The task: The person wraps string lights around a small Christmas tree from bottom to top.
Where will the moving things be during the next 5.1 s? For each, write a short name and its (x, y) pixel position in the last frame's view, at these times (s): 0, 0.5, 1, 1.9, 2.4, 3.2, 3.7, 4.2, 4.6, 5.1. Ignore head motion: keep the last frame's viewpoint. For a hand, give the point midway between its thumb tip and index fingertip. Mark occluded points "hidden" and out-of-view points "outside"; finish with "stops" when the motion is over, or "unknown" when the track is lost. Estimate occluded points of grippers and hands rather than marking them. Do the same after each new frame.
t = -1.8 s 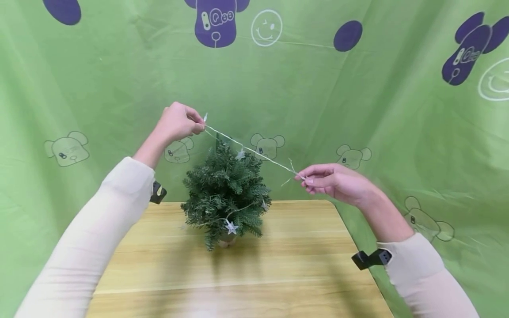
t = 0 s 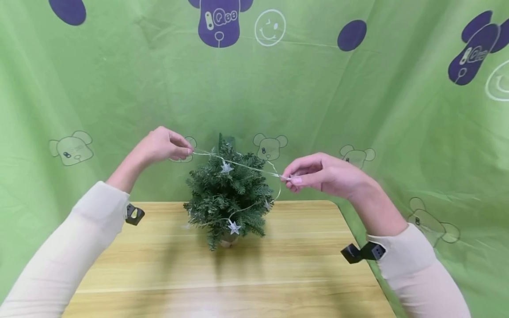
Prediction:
star string lights: (239, 171) (239, 176) (238, 184) (238, 177) (234, 180) (234, 197) (235, 193) (234, 201) (235, 208) (236, 192)
left hand: (205, 152) (209, 166) (218, 173) (206, 163) (201, 166) (202, 195) (207, 197) (201, 194) (204, 200) (211, 193)
right hand: (301, 182) (302, 183) (301, 182) (297, 186) (288, 190) (290, 200) (298, 196) (293, 207) (297, 215) (297, 191)

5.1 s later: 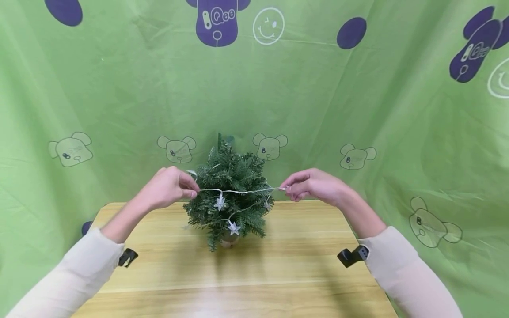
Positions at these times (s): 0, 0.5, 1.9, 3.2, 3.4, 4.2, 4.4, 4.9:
left hand: (210, 194) (211, 191) (212, 184) (212, 175) (215, 171) stops
right hand: (297, 191) (295, 193) (299, 182) (279, 140) (268, 144) (249, 152) (250, 154) (251, 159)

